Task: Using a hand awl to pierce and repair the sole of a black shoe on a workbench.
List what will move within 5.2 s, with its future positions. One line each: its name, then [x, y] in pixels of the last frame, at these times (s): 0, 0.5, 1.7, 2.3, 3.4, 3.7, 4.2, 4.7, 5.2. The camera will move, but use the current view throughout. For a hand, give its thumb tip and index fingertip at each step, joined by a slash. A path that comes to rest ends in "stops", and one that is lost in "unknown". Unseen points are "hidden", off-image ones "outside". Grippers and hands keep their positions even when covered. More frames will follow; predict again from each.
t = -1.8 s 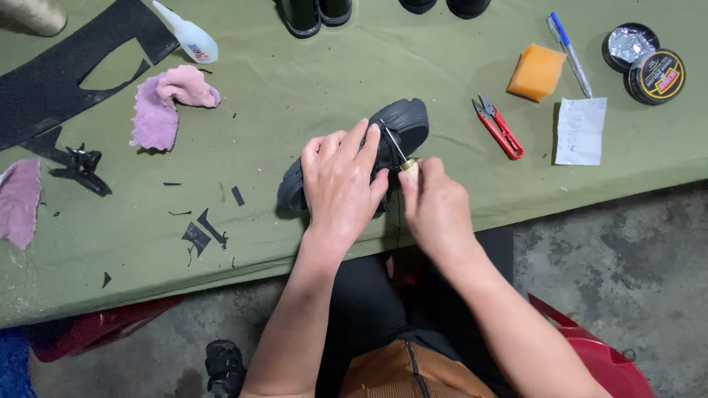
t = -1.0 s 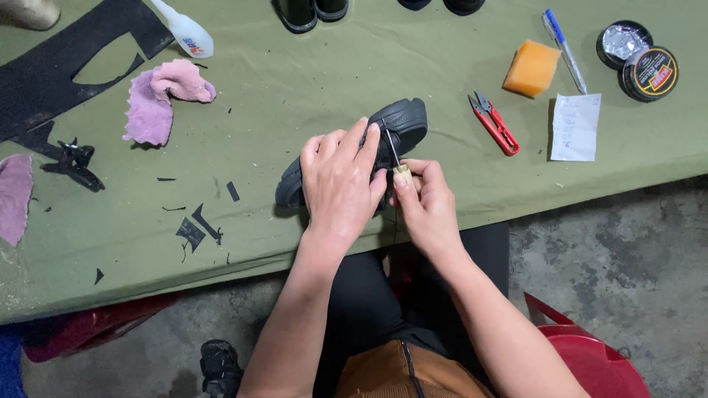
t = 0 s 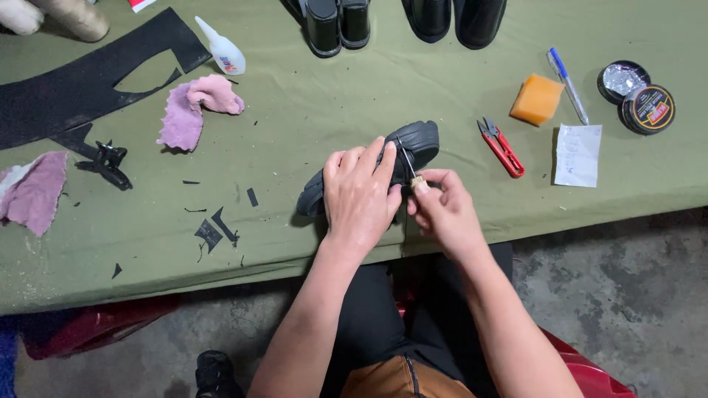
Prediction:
wooden-handled awl: [419, 186] [426, 199] stops
black thread: [405, 234] hidden [416, 239] [466, 195] [420, 168] [445, 181] [444, 150] [465, 162] [422, 156]
left hand: [395, 185]/[391, 147] [405, 196]/[397, 157] [396, 185]/[393, 149] stops
right hand: [420, 184]/[418, 176] [425, 215]/[438, 198] [425, 254]/[420, 243] [491, 201]/[499, 185] [420, 158]/[421, 162] [411, 133]/[418, 139] [390, 115]/[400, 116] [413, 122]/[421, 118] [428, 164]/[432, 162]

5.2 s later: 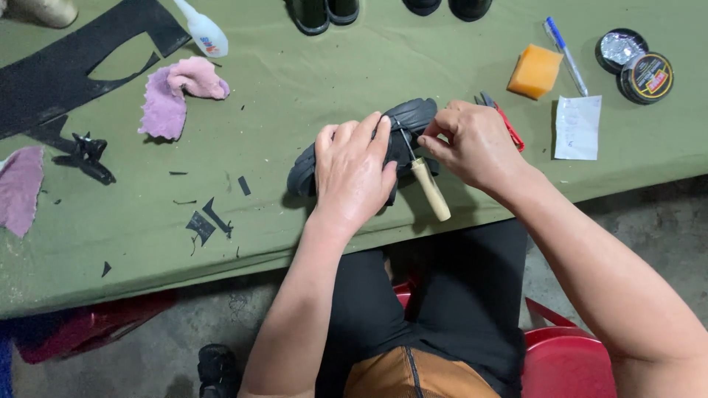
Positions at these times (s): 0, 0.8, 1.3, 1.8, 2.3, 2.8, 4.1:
black thread: [420, 135] [459, 152] [454, 146] [457, 144] [461, 147] [424, 131] [432, 110]
left hand: [391, 162]/[386, 120] [389, 166]/[371, 133] [387, 165]/[386, 129] [389, 166]/[391, 130] [390, 165]/[393, 128] [391, 164]/[391, 127] [391, 164]/[397, 128]
right hand: [428, 142]/[432, 141] [383, 122]/[391, 123] [395, 112]/[392, 111] [407, 98]/[405, 100] [425, 124]/[424, 128] [430, 136]/[434, 131] [434, 110]/[433, 104]

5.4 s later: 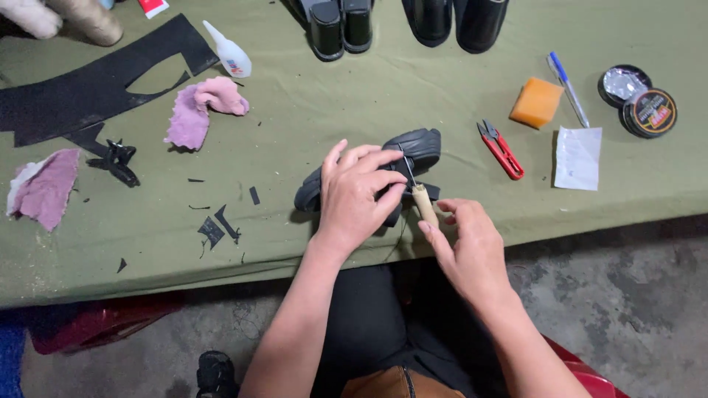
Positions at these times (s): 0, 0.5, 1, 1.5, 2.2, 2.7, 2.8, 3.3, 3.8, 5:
wooden-handled awl: [421, 197] [422, 193] [420, 194] [419, 194] [419, 199] [416, 204] [415, 203] [418, 207] [415, 213] [421, 213]
left hand: [403, 185]/[405, 183] [406, 189]/[402, 170] [419, 160]/[395, 149] [399, 155]/[397, 156] [393, 154]/[392, 161] [394, 158]/[393, 163] [395, 157]/[394, 163] [396, 158]/[394, 163] [398, 164]/[396, 167] [394, 160]/[396, 158]
right hand: [423, 226]/[442, 207] [416, 204]/[416, 197] [420, 201]/[416, 197] [418, 201]/[413, 200] [416, 205]/[422, 203] [416, 209]/[408, 211] [416, 208]/[406, 211] [417, 214]/[418, 213] [415, 219]/[408, 221] [409, 221]/[432, 209]

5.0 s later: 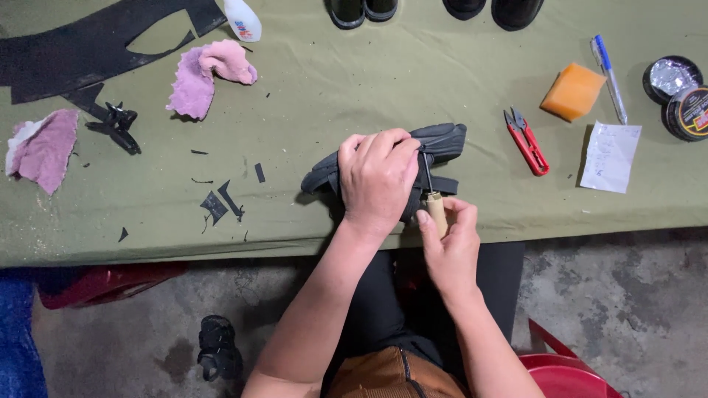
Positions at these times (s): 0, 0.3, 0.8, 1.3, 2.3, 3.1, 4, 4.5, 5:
wooden-handled awl: [435, 206] [431, 204] [431, 204] [433, 204] [433, 212] [491, 185] [458, 138] [485, 133] [490, 133]
black thread: [409, 219] [409, 219] [409, 219] [409, 219] [409, 219] [409, 219] [431, 161] [454, 174] [466, 174]
left hand: [412, 149]/[414, 147] [413, 148]/[417, 145] [413, 148]/[417, 146] [410, 148]/[414, 146] [410, 145]/[413, 141] [408, 149]/[411, 145] [432, 183]/[425, 185] [414, 158]/[416, 145] [413, 158]/[416, 147]
right hand: [421, 214]/[446, 202] [436, 211]/[419, 212] [436, 212]/[421, 215] [423, 213]/[439, 208] [438, 225]/[419, 216] [489, 203]/[504, 174] [430, 166]/[427, 159] [453, 155]/[458, 160] [463, 152]/[460, 160]

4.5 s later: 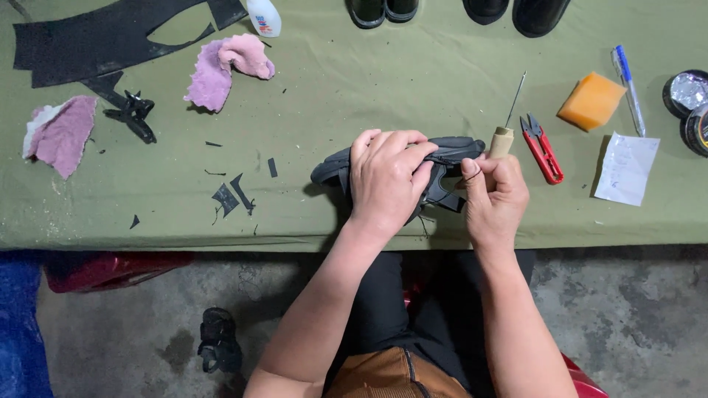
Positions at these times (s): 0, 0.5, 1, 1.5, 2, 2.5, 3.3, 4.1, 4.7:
black sandal: [400, 171] [401, 170] [400, 169] [397, 171] [398, 171] [398, 171] [401, 185] [397, 194] [401, 196]
wooden-handled awl: [502, 139] [507, 140] [510, 140] [505, 144] [501, 148] [527, 149] [522, 150] [505, 154] [502, 159]
black thread: [467, 179] [479, 179] [489, 180] [478, 191] [479, 196] hidden hidden hidden hidden
left hand: [429, 161]/[432, 148] [429, 161]/[432, 150] [428, 161]/[432, 153] [424, 161]/[430, 154] [424, 163]/[430, 156] [424, 161]/[431, 154] [404, 161]/[430, 130] [345, 211]/[327, 169] [352, 219]/[343, 180]
right hand: [468, 160]/[473, 165] [478, 157]/[475, 165] [496, 154]/[489, 163] [503, 153]/[497, 162] [511, 155]/[501, 164] [548, 154]/[527, 164] [462, 184]/[497, 145] [459, 189]/[485, 158] [456, 195]/[479, 162]

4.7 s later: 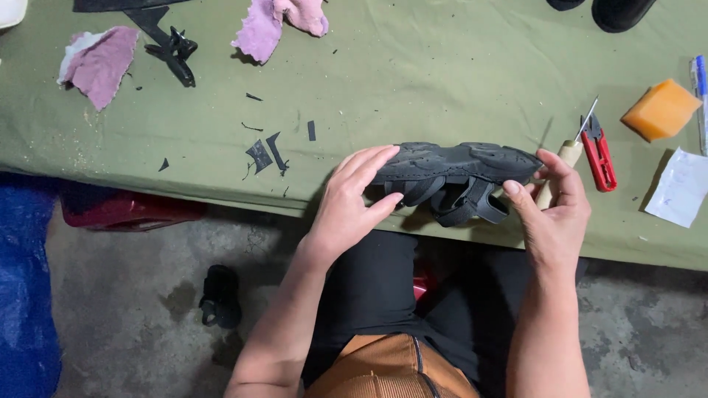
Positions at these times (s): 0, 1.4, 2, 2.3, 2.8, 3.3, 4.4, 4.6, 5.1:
black sandal: [451, 177] [459, 163] stops
wooden-handled awl: [569, 154] [577, 148] [577, 158] [592, 166] [537, 207] [529, 208] [571, 166] [572, 157] [599, 212]
black thread: hidden hidden [600, 159] [600, 159] [600, 159] [600, 159] [575, 158] [566, 151] [571, 188]
left hand: [396, 193]/[396, 150] [409, 179]/[392, 136] [500, 171]/[492, 119] [496, 173]/[487, 121] [500, 168]/[487, 119] [499, 170]/[495, 121] [500, 175]/[501, 126] stops
right hand: [509, 184]/[540, 154] [516, 182]/[548, 151] [511, 185]/[543, 156] [555, 188]/[555, 166] [543, 222]/[555, 186] [534, 219]/[531, 187] [530, 175]/[556, 161] [533, 165]/[555, 158] [541, 205]/[560, 206]

